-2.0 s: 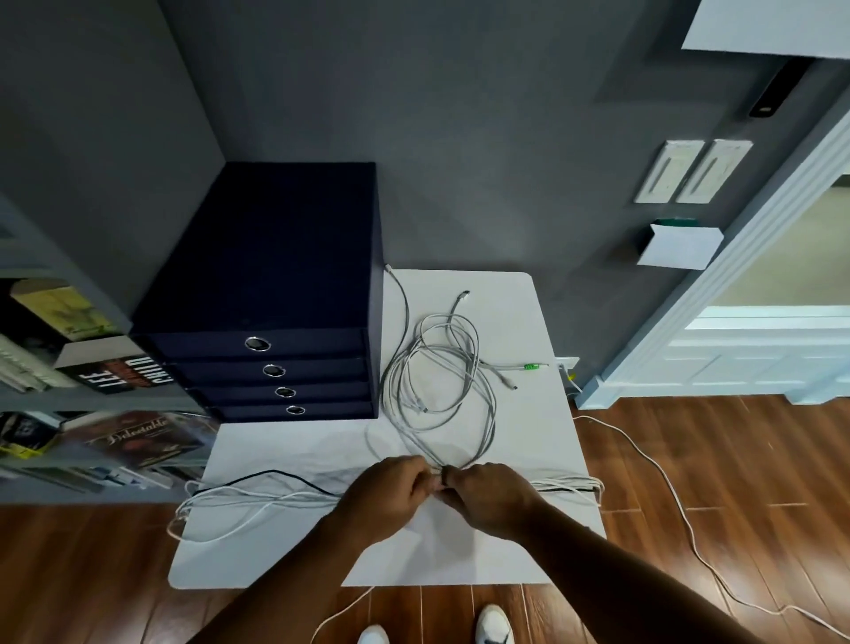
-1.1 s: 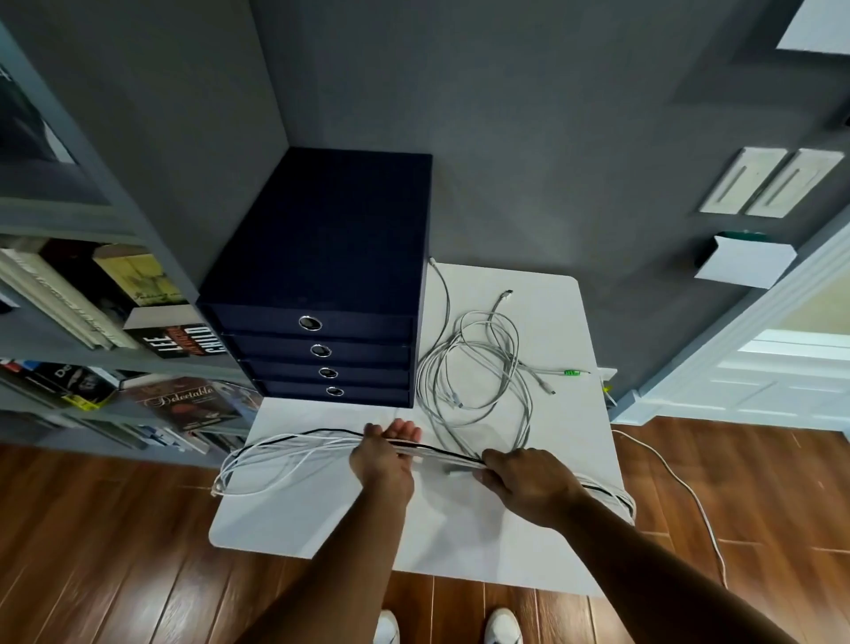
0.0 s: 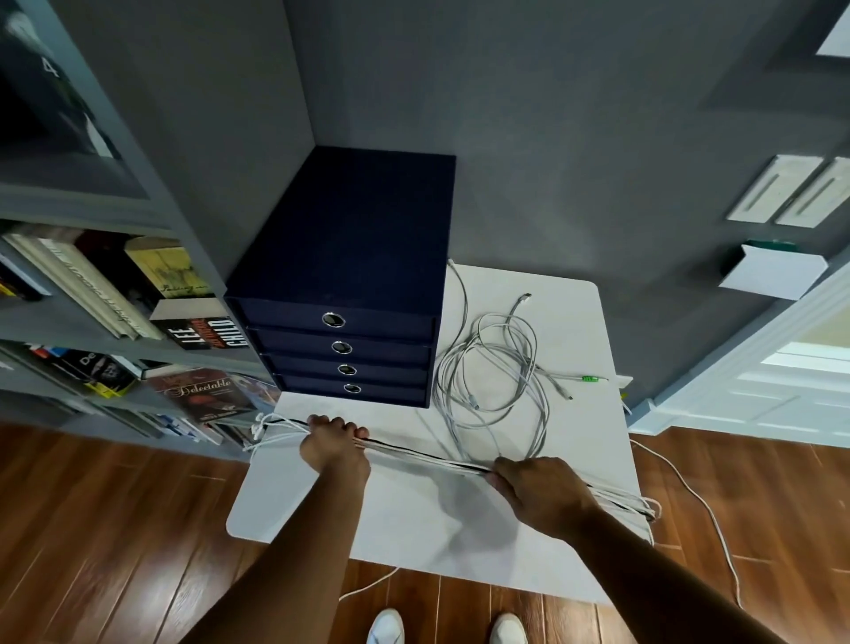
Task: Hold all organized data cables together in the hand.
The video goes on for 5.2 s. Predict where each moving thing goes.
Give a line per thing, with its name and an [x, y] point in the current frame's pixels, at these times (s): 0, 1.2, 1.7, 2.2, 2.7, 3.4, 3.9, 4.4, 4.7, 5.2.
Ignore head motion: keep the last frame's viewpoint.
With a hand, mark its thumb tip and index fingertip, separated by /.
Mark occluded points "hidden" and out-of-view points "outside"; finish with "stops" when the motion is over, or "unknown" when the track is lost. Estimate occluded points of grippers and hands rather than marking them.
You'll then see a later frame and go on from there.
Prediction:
bundle of white and black data cables: [432, 459] [421, 462] [439, 460] [446, 502] [456, 493] [457, 495] [456, 479] [481, 466] [500, 454] [512, 447]
white data cable: [489, 380] [489, 380] [489, 380] [489, 380] [489, 380] [489, 380] [497, 394] [522, 307] [537, 359] [539, 373]
left hand: [334, 424]/[328, 417] [333, 414]/[346, 416] [349, 414]/[351, 408] [417, 414]/[420, 439] [475, 420]/[477, 406] [471, 420]/[472, 433] [436, 385]/[427, 419] [461, 362]/[448, 399] [485, 352]/[488, 374] [512, 375]/[514, 378]
right hand: [490, 473]/[503, 475] [433, 471]/[444, 463] [476, 474]/[480, 478] [459, 439]/[465, 453] [447, 387]/[459, 408] [463, 383]/[465, 403] [467, 425]/[466, 437] [540, 279]/[527, 280] [555, 352]/[538, 347] [542, 364]/[551, 376]

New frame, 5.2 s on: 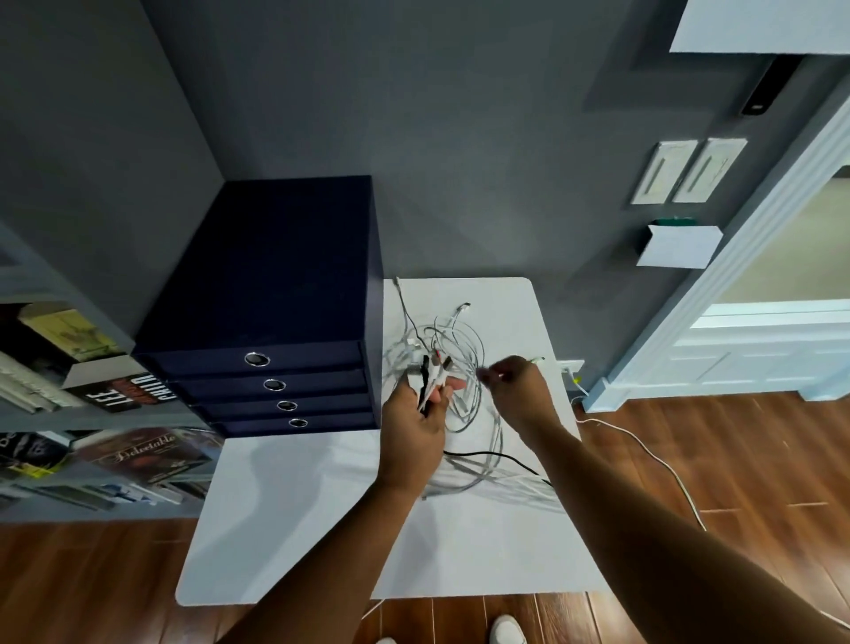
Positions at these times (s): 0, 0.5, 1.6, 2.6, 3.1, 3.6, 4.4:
bundle of white and black data cables: [452, 457] [442, 485] [471, 455] [478, 462] [480, 458] [461, 438] [479, 411]
white data cable: [467, 378] [437, 335] [536, 391] [487, 417] [492, 434] hidden hidden
left hand: [443, 385]/[445, 388] [431, 414]/[436, 411] [420, 341]/[438, 361] [465, 358]/[474, 391] [465, 379]/[476, 397] [438, 335]/[452, 373] [396, 284]/[412, 318]
right hand: [476, 368]/[488, 377] [439, 263]/[424, 276] [519, 385]/[500, 384] [468, 353]/[480, 362] [448, 346]/[435, 348] [446, 408]/[446, 447] [497, 444]/[539, 470]

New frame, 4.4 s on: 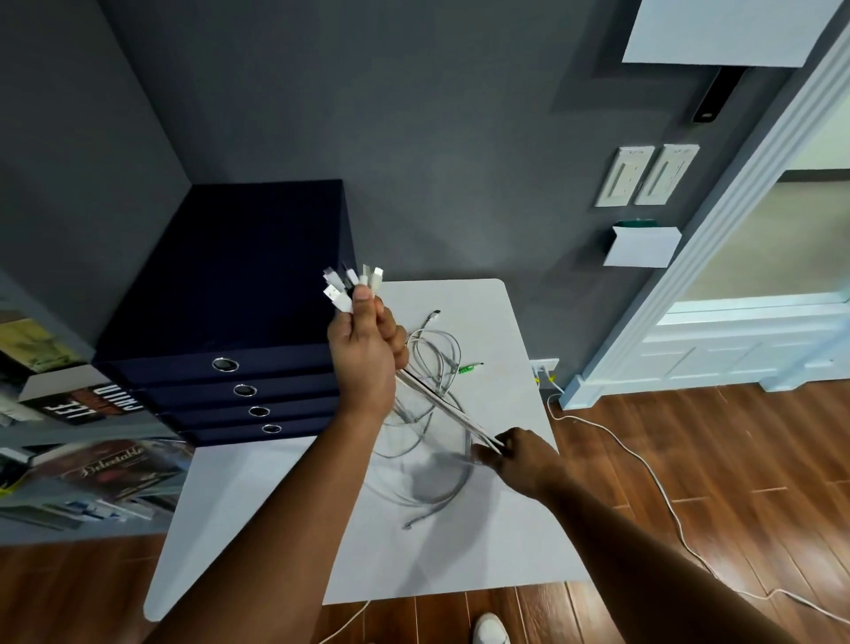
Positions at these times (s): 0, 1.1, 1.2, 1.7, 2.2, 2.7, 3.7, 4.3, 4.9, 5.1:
bundle of white and black data cables: [449, 409] [326, 490] [331, 495] [324, 499] [361, 482] [387, 467] [417, 455] [375, 473] [384, 465] [385, 466]
white data cable: hidden hidden hidden hidden hidden hidden hidden [435, 393] [480, 394] [484, 420]
left hand: [363, 286]/[380, 319] [178, 473]/[173, 471] [184, 484]/[174, 488] [186, 491]/[109, 520] [354, 465]/[358, 475] [340, 459]/[310, 488] [429, 447]/[422, 461] [434, 444]/[410, 465] [425, 443]/[410, 460] [424, 444]/[405, 462]
right hand: [470, 442]/[511, 466] [366, 493]/[376, 488] [359, 499]/[368, 495] [347, 502]/[355, 496] [349, 483]/[363, 477] [424, 469]/[440, 461] [432, 456]/[441, 421] [429, 316]/[416, 330] [517, 352]/[512, 341] [534, 393]/[530, 400]

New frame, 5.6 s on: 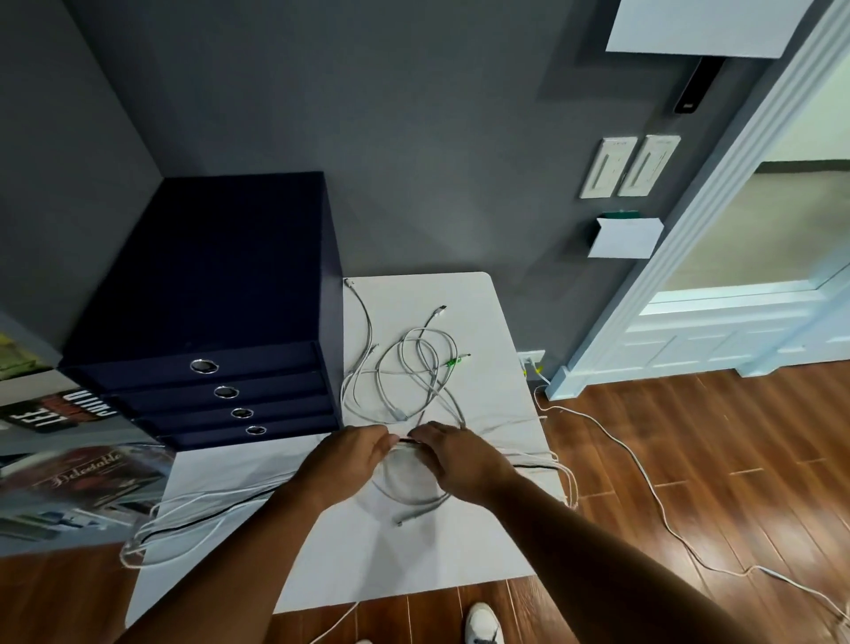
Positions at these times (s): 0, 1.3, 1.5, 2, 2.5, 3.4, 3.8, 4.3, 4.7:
bundle of white and black data cables: [398, 444] [388, 475] [394, 473] [417, 452] [449, 433] [430, 460] [434, 474] [420, 477] [413, 475]
left hand: [393, 433]/[375, 453] [343, 480]/[328, 506] [347, 487]/[335, 497] [480, 432]/[472, 454] [443, 425]/[424, 451] [459, 441]/[436, 459] [485, 454]/[450, 477] [500, 444]/[471, 470] [480, 455]/[462, 480]
right hand: [418, 452]/[411, 438] [459, 446]/[482, 456] [460, 440]/[480, 449] [473, 430]/[482, 440] [511, 436]/[516, 439] [549, 405]/[550, 420] [528, 440]/[554, 438] [498, 450]/[508, 458] [501, 447]/[510, 466]

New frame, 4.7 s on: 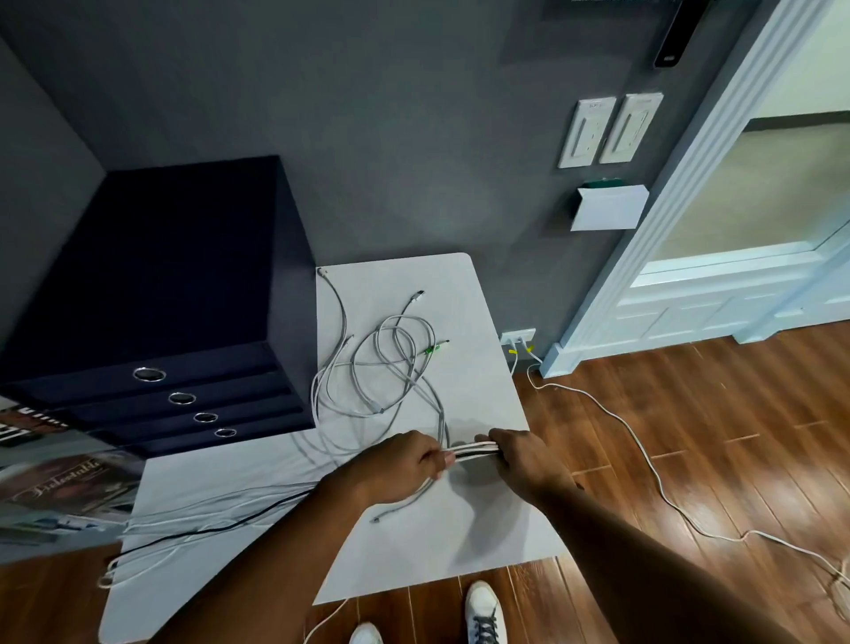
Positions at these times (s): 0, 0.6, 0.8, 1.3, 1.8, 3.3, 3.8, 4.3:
bundle of white and black data cables: [385, 471] [370, 474] [369, 477] [364, 476] [347, 462] [310, 483] [323, 483] [314, 476]
left hand: [452, 448]/[435, 475] [433, 452]/[422, 467] [432, 456]/[406, 477] [385, 460]/[364, 478] [366, 461]/[365, 459] unknown
right hand: [477, 437]/[489, 456] [438, 459]/[448, 441] [432, 462]/[445, 464] [443, 464]/[452, 453] [383, 453]/[402, 450] [323, 490]/[339, 475] [382, 485]/[392, 474] [296, 483]/[312, 474]

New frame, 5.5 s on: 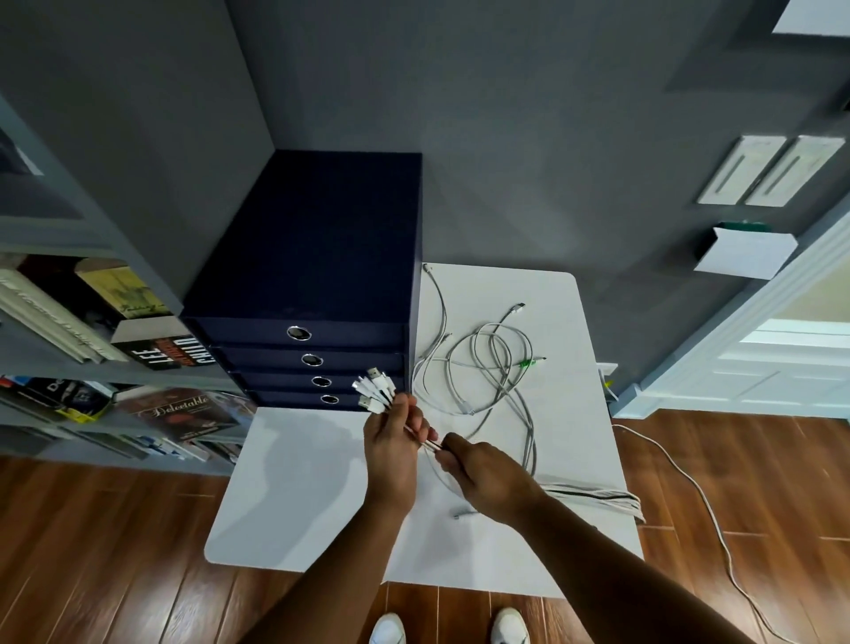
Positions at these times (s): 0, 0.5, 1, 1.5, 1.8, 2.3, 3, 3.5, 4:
bundle of white and black data cables: [438, 451] [462, 456] [476, 455] [475, 442] [475, 440] [479, 441] [471, 447] [488, 434] [495, 420]
light grey data cable: [489, 363] [489, 363] [489, 363] [489, 363] [489, 363] [489, 363] [496, 361] [545, 344] [502, 400]
left hand: [404, 397]/[419, 409] [452, 382]/[449, 426] [461, 375]/[472, 404] [462, 363]/[468, 389] [460, 363]/[469, 385] [462, 362]/[467, 388] [454, 367]/[460, 392] [456, 335]/[472, 359] [467, 318]/[484, 345]
right hand: [436, 453]/[451, 463] [462, 464]/[477, 472] [496, 387]/[503, 394] [511, 361]/[505, 365] [525, 353]/[538, 345] [510, 351]/[513, 358] [503, 343]/[507, 341] [520, 282]/[515, 292] [499, 394]/[497, 403]

